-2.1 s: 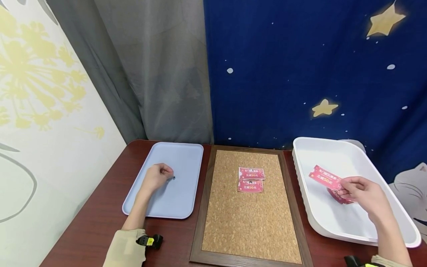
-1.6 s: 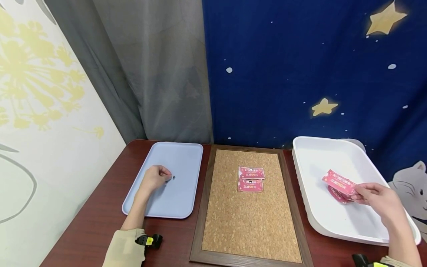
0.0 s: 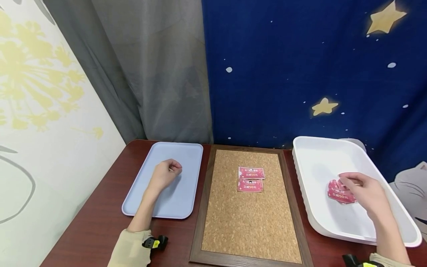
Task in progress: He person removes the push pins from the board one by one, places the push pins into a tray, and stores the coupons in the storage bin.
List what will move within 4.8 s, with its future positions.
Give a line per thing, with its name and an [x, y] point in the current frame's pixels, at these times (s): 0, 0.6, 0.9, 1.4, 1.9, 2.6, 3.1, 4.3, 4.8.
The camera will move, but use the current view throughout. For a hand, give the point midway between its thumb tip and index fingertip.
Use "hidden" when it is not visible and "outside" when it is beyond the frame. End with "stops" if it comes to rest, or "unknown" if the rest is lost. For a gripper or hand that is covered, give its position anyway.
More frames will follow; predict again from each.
left hand: [175, 170] [193, 170] [204, 171] [221, 174] [233, 177] [245, 181] stops
right hand: [340, 178] [304, 175] [291, 175] [272, 174] [264, 178] [259, 184] stops

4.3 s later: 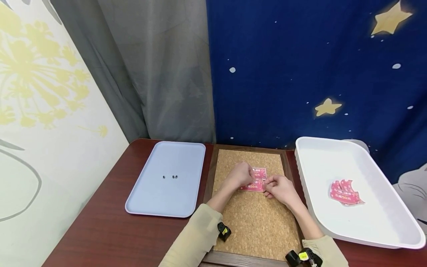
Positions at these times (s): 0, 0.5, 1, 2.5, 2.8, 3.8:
pink coupon: [254, 186] [254, 187] [254, 186] [269, 173] [276, 170] [297, 168]
small dark push pin: [253, 181] [253, 181] [252, 180] [234, 171] [220, 169] [190, 169]
left hand: [248, 182] [248, 181] [247, 179] [230, 172] [216, 170] [185, 169]
right hand: [261, 187] [261, 187] [262, 187] [278, 175] [285, 172] [308, 172]

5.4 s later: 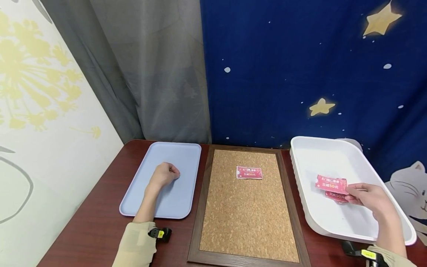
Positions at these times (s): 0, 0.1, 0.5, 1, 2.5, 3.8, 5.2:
pink coupon: [332, 184] [332, 185] [332, 190] [334, 201] stops
left hand: [173, 176] [173, 176] [173, 177] [173, 173] [208, 172] [236, 172] [245, 169]

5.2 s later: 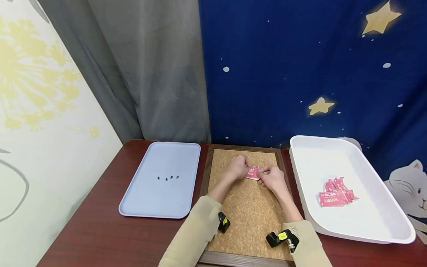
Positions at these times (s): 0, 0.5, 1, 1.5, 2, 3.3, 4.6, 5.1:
pink coupon with white border: [252, 173] [253, 173] [253, 173] [253, 173] [251, 169] [268, 158] [309, 175] [325, 182]
small dark push pin: [249, 168] [249, 169] [250, 168] [249, 169] [244, 168] [212, 166] [169, 168] [164, 169]
left hand: [245, 169] [245, 170] [242, 169] [242, 170] [240, 170] [209, 166] [164, 169] [160, 170]
right hand: [255, 174] [256, 174] [256, 174] [256, 174] [258, 171] [279, 160] [322, 179] [339, 186]

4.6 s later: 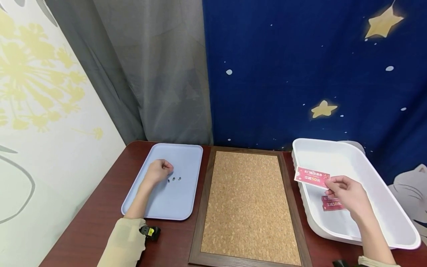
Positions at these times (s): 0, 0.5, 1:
pink coupon with white border: [312, 177] [328, 185] [329, 194]
right hand: [325, 182] [342, 189] [342, 197]

